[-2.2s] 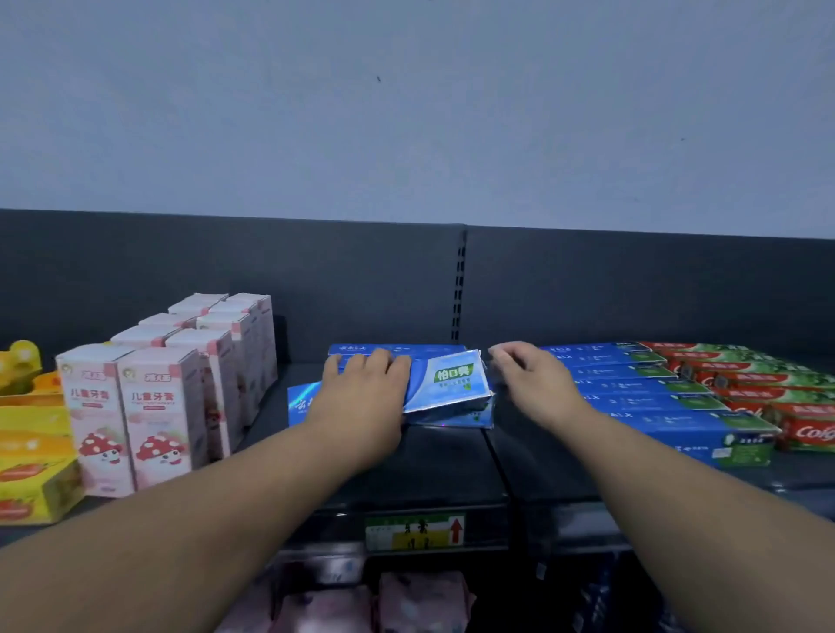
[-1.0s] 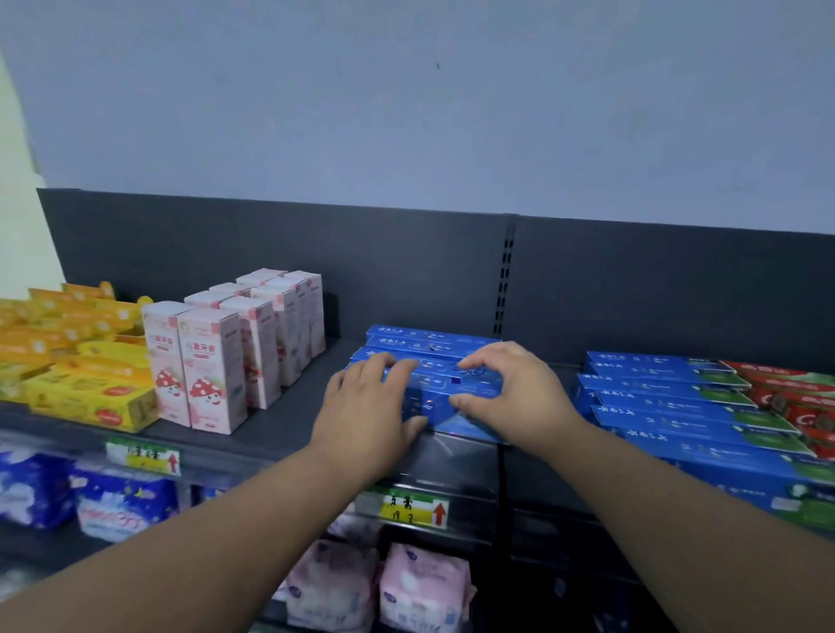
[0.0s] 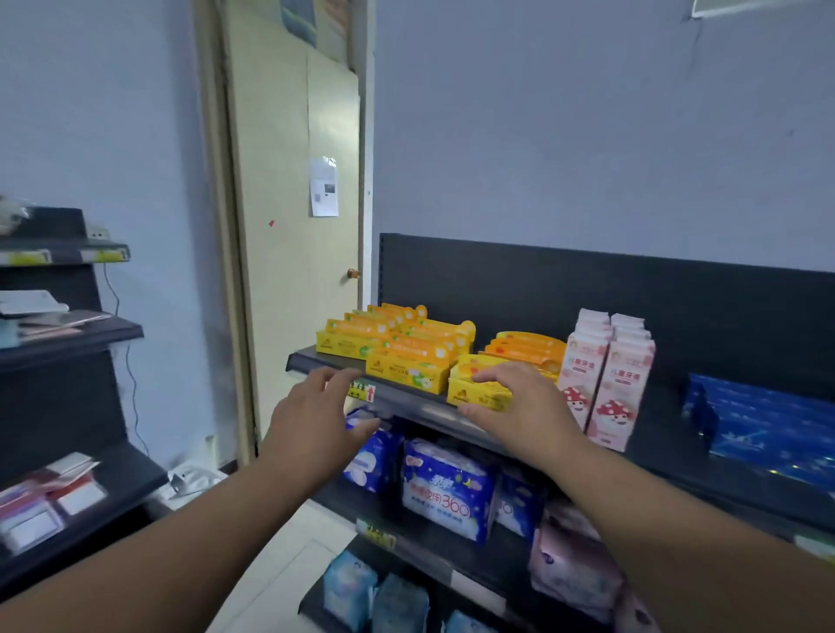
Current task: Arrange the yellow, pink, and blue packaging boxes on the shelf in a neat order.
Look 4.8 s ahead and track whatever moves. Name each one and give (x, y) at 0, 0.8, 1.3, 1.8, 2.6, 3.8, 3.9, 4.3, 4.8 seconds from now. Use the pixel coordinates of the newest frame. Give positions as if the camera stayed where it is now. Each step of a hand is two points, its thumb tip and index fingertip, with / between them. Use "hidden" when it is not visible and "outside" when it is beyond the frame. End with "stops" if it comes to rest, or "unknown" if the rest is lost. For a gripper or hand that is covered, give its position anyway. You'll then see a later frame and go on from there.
yellow apple toothpaste box: (350, 341) (354, 339) (357, 346) (342, 353) (331, 351) stops
yellow apple toothpaste box: (408, 365) (403, 367) (410, 372) (413, 370) (415, 382) stops
yellow apple toothpaste box: hidden hidden hidden (398, 335) (417, 346) stops
yellow apple toothpaste box: hidden hidden hidden (345, 311) (345, 311) (348, 313) (354, 314) (367, 322) (358, 320)
yellow apple toothpaste box: hidden hidden hidden (406, 330) (406, 330) (413, 335) (416, 336) stops
left hand: (380, 411)/(360, 361) (350, 344)/(340, 314) (357, 353)/(363, 315) (332, 356)/(349, 330) (370, 322)/(381, 313) (367, 308)/(375, 310) (370, 306)/(381, 301) (375, 316)/(394, 313) (362, 318)/(378, 324)
right hand: (459, 405)/(469, 375) (384, 350)/(392, 319) (382, 362)/(389, 330) (385, 364)/(391, 333) (412, 340)/(410, 337) (415, 320)/(410, 321) (418, 323)/(412, 321) (418, 329)/(407, 328) (415, 326)/(399, 329)

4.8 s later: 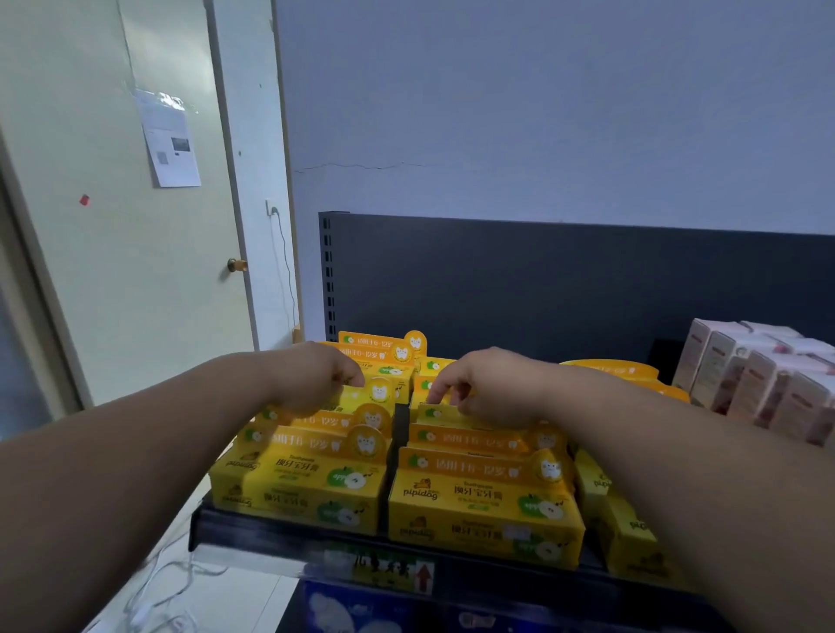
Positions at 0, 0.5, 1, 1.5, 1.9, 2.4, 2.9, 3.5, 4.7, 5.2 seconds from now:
yellow apple toothpaste box: (381, 343) (381, 343) (381, 343) (381, 343) (388, 343) (376, 354) (373, 361) (374, 367) hidden (342, 362)
left hand: (336, 381)/(364, 384) (339, 394)/(359, 394) (350, 391)/(361, 397) (373, 354)/(392, 332) (353, 348)/(378, 351) (341, 362)/(365, 352) (358, 375)/(369, 361) (356, 393)/(364, 363) (421, 373)/(417, 350) (404, 371)/(399, 355)
right hand: (459, 392)/(422, 398) (443, 385)/(411, 388) (459, 409)/(438, 404) (433, 359)/(413, 335) (425, 346)/(392, 332) (406, 349)/(371, 347) (401, 358)/(370, 355) (415, 362)/(377, 346) (491, 367)/(477, 339) (481, 379)/(465, 371)

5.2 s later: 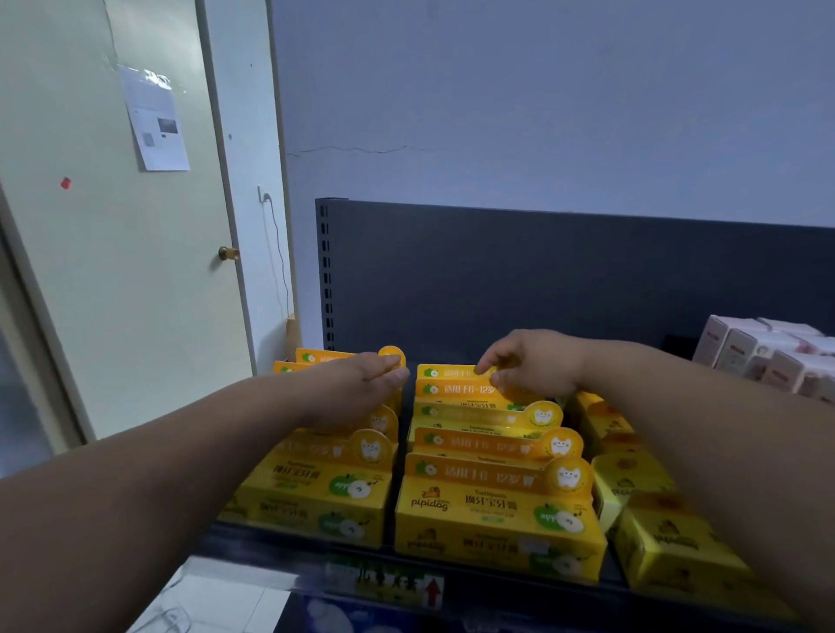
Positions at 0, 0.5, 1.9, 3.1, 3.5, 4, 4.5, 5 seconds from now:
yellow strawberry toothpaste box: hidden hidden hidden hidden hidden hidden (679, 449) (701, 456)
left hand: (410, 369)/(403, 351) (400, 352)/(403, 332) (420, 388)/(384, 340) (515, 482)/(470, 386) (514, 482)/(470, 383) (515, 479)/(469, 380) (555, 475)/(508, 388) (716, 560)/(696, 471)
right hand: (488, 377)/(471, 368) (483, 380)/(470, 373) (485, 420)/(504, 360) (532, 372)/(522, 345) (525, 364)/(511, 357) (514, 364)/(501, 353) (649, 376)/(614, 354) (691, 478)/(676, 467)

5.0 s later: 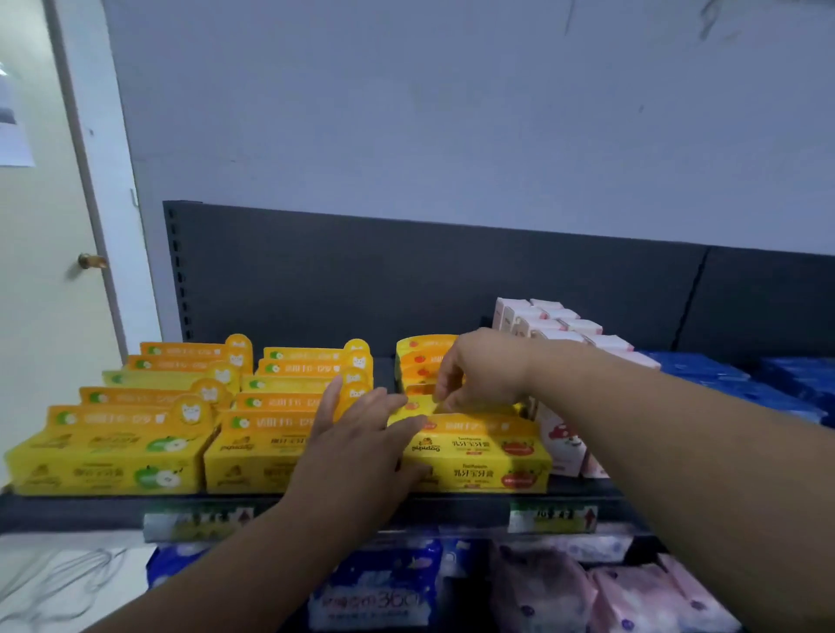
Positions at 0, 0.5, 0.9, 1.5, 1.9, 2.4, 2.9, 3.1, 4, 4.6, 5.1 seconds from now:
yellow strawberry toothpaste box: (457, 393) (471, 401) (470, 405) (457, 391) (445, 390) (437, 395) stops
yellow strawberry toothpaste box: (431, 343) (431, 343) (431, 343) (431, 343) (431, 343) (431, 343) (445, 336) (447, 336) (429, 335) (407, 333) (401, 329)
left hand: (436, 453)/(438, 399) (423, 399)/(432, 398) (407, 402)/(418, 399) (435, 373)/(436, 364) (408, 375)/(412, 379) (410, 355)/(430, 334) (422, 359)/(450, 336) (416, 356)/(450, 343) (416, 341)/(436, 337) (396, 347)/(416, 345) (402, 337)/(426, 331)
right hand: (441, 406)/(438, 402) (461, 390)/(437, 393) (461, 395)/(426, 397) (485, 368)/(450, 349) (478, 352)/(447, 338) (465, 374)/(432, 357) (482, 341)/(449, 329) (484, 338)/(450, 326) (465, 352)/(440, 337) (462, 352)/(439, 352) (447, 375)/(433, 369)

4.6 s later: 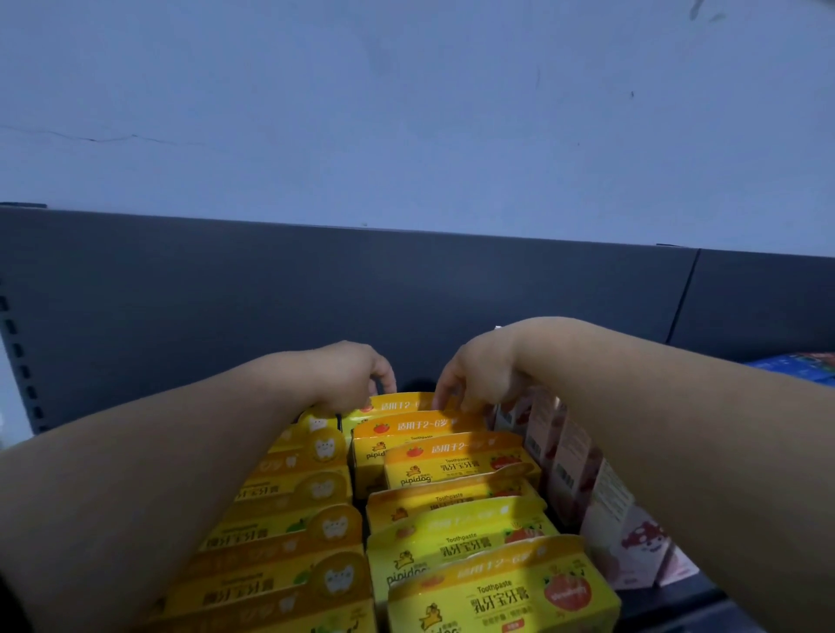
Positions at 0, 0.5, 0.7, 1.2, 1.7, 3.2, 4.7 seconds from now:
yellow strawberry toothpaste box: (402, 406) (409, 425) (409, 425) (409, 425) (414, 411) (421, 412) (421, 412)
left hand: (370, 403)/(397, 396) (384, 396)/(414, 382) (369, 418)/(404, 404) (313, 400)/(356, 375) (350, 402)/(376, 393) (418, 423)/(411, 369) outside/(441, 527)
right hand: (467, 409)/(430, 406) (455, 450)/(431, 439) (457, 432)/(422, 440) (429, 433)/(403, 444) (466, 414)/(458, 405) (421, 428)/(436, 351) (515, 579)/(531, 462)

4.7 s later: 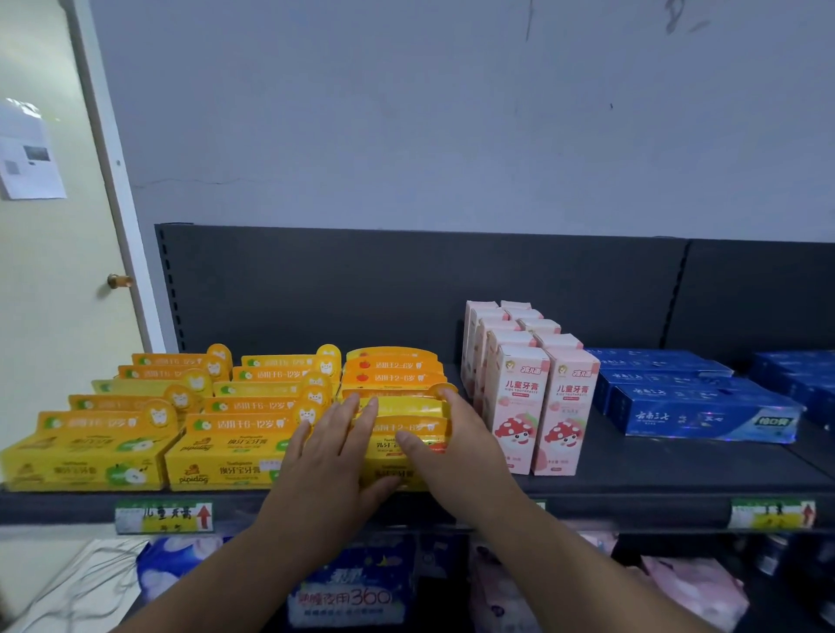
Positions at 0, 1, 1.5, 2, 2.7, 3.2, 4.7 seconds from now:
pink mushroom toothpaste box: (518, 410) (516, 409) (507, 410) (497, 419) (511, 419) (499, 419) (507, 421)
left hand: (399, 475)/(375, 405) (547, 371)/(533, 301) (551, 392)/(536, 337) (538, 405)/(527, 350) (564, 414)/(528, 325) (532, 423)/(513, 331) (500, 317)/(503, 308)
right hand: (401, 427)/(442, 377) (560, 387)/(545, 317) (567, 408)/(537, 338) (569, 409)/(531, 331) (562, 437)/(548, 322) (561, 433)/(545, 346) (552, 336)/(539, 313)

